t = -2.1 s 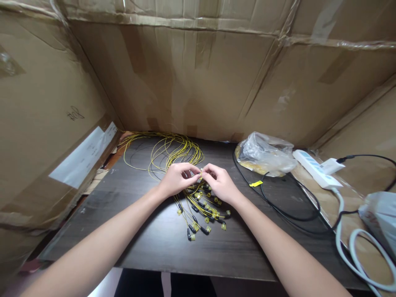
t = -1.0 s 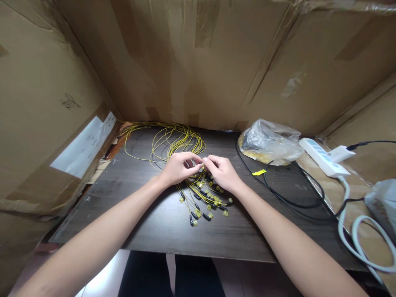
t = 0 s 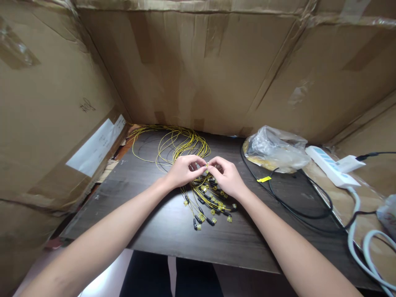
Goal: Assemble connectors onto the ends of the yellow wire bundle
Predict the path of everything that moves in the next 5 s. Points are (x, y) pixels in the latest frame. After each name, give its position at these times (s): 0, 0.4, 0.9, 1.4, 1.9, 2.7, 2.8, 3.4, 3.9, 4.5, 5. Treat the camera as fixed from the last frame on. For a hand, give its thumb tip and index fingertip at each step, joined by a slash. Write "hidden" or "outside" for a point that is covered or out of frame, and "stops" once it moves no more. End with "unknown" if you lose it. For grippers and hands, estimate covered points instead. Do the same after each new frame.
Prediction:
right hand: (208, 166)/(208, 170) (208, 165)/(208, 171) (207, 165)/(208, 172) (207, 165)/(208, 171) (207, 165)/(211, 173) (207, 166)/(209, 171) (208, 166)/(210, 173) (207, 164)/(214, 176) (207, 164)/(213, 175) (207, 166)/(209, 174) (207, 165)/(210, 174)

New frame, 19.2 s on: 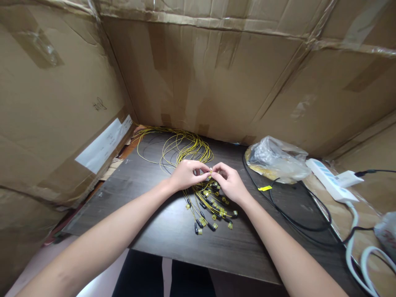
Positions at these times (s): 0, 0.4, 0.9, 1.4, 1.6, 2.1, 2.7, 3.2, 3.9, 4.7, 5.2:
right hand: (211, 173)/(212, 175) (211, 172)/(213, 176) (210, 172)/(212, 177) (212, 172)/(213, 174) (211, 169)/(217, 181) (211, 169)/(215, 181) (213, 168)/(218, 181) (213, 168)/(214, 177) (213, 167)/(218, 180) (212, 168)/(218, 181) (213, 169)/(214, 177)

